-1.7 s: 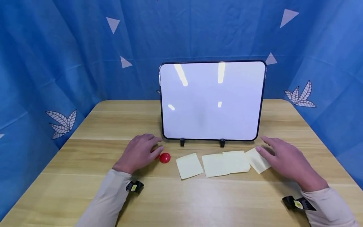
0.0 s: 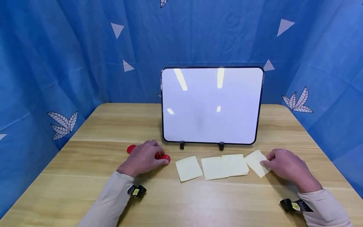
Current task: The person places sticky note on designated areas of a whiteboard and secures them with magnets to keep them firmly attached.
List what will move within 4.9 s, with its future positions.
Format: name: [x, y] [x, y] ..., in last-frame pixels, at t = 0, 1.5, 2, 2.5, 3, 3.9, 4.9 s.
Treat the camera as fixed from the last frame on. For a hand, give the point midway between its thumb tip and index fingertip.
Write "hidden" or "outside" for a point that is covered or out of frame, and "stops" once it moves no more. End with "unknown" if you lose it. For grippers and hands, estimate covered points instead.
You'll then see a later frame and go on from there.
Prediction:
pale yellow sticky note: [258, 163] [259, 161] [260, 160] [259, 152] [258, 148] [253, 142] [248, 128]
right hand: [264, 163] [266, 159] [266, 155] [267, 147] [266, 145] [260, 142] [256, 128]

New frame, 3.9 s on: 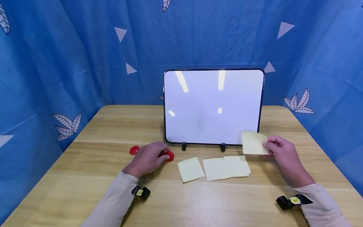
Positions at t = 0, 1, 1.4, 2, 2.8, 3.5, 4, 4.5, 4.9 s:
pale yellow sticky note: [255, 143] [250, 129] [253, 123] [252, 114] [251, 110] stops
round red magnet: [169, 156] [170, 157] [170, 157] [169, 157] [170, 157] [170, 156] [171, 151] [174, 149] [179, 145]
left hand: [167, 156] [167, 156] [167, 157] [166, 157] [167, 156] [167, 156] [168, 151] [169, 149] [174, 145]
right hand: [262, 143] [257, 129] [259, 123] [258, 114] [260, 109] [259, 107] stops

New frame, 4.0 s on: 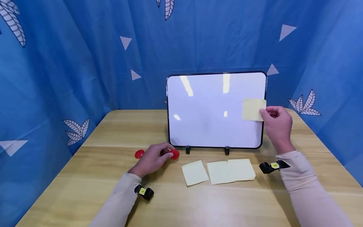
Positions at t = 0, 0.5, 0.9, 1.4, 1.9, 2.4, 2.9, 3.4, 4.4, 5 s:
round red magnet: [175, 154] [177, 152] [183, 148] [194, 143] [202, 138] [213, 135] [221, 132] [225, 128] [237, 117] [241, 112]
left hand: [172, 154] [173, 152] [178, 148] [189, 144] [196, 138] [208, 135] [216, 132] [220, 128] [232, 117] [237, 113]

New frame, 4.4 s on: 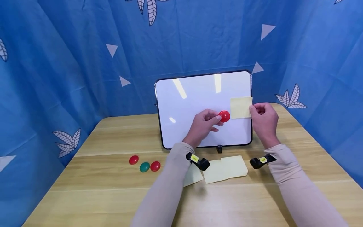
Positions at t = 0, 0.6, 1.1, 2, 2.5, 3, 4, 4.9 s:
round red magnet: [224, 116] [228, 111] [231, 106] [236, 98] [238, 97] stops
left hand: [220, 117] [224, 112] [227, 106] [232, 98] [234, 98] [236, 97] [238, 96] [237, 102]

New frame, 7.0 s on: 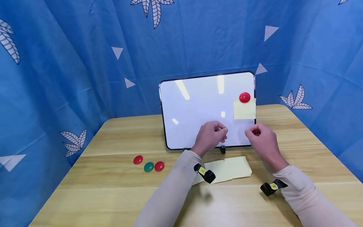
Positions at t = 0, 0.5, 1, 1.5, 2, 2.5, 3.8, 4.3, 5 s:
left hand: [226, 131] [220, 136] [216, 141] [208, 145] [205, 147] [194, 150] [160, 156] [156, 162] [157, 164]
right hand: [246, 131] [243, 138] [241, 143] [241, 149] [241, 151] [240, 155] [239, 161] [239, 162] [241, 164]

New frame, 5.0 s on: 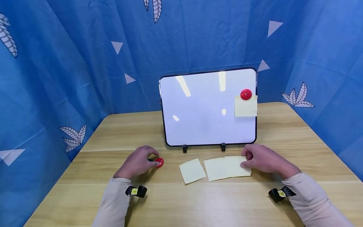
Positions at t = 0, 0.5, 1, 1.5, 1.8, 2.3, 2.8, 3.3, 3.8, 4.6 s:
pale yellow sticky note: [238, 166] [239, 165] [239, 163] [238, 160] [237, 156] [236, 152] [236, 149] stops
round red magnet: [159, 162] [159, 162] [159, 160] [158, 160] [158, 160] [159, 159] [159, 157] [160, 154] [162, 152] [162, 148]
left hand: [156, 161] [157, 163] [158, 161] [157, 162] [156, 161] [157, 161] [157, 159] [158, 156] [160, 154] [161, 149]
right hand: [240, 163] [242, 161] [242, 158] [241, 157] [240, 154] [241, 150] [242, 146] [240, 144] stops

